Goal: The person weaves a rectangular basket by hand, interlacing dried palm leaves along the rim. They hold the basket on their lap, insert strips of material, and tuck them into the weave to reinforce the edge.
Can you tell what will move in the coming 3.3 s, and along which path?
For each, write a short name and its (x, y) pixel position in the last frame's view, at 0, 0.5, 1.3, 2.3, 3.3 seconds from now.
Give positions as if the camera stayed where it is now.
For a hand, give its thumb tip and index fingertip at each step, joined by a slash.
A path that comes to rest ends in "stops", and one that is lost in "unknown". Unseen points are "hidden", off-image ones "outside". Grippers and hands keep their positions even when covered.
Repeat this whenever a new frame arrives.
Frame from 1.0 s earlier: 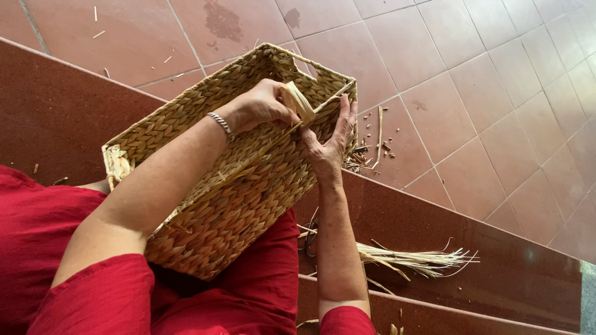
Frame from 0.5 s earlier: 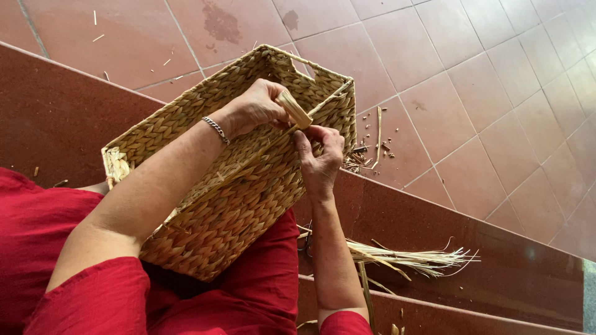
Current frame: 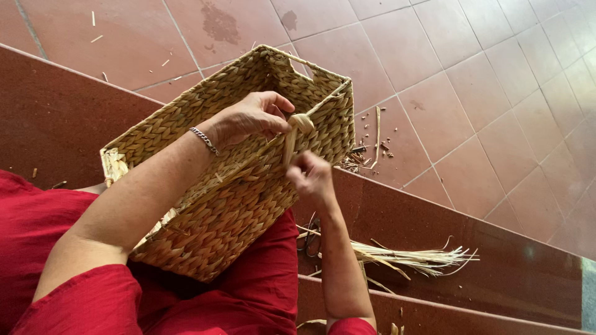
dried palm leaf strip: (292, 138) (290, 157) (284, 175) (264, 104) (275, 122)
left hand: (288, 126)/(291, 111) (289, 128)/(297, 122) (293, 127)/(292, 122) (283, 109)/(288, 123) (248, 114)/(244, 115)
right hand: (298, 168)/(296, 173) (288, 196)/(290, 200) (285, 170)/(284, 183) (307, 126)/(304, 114) (290, 139)/(301, 111)

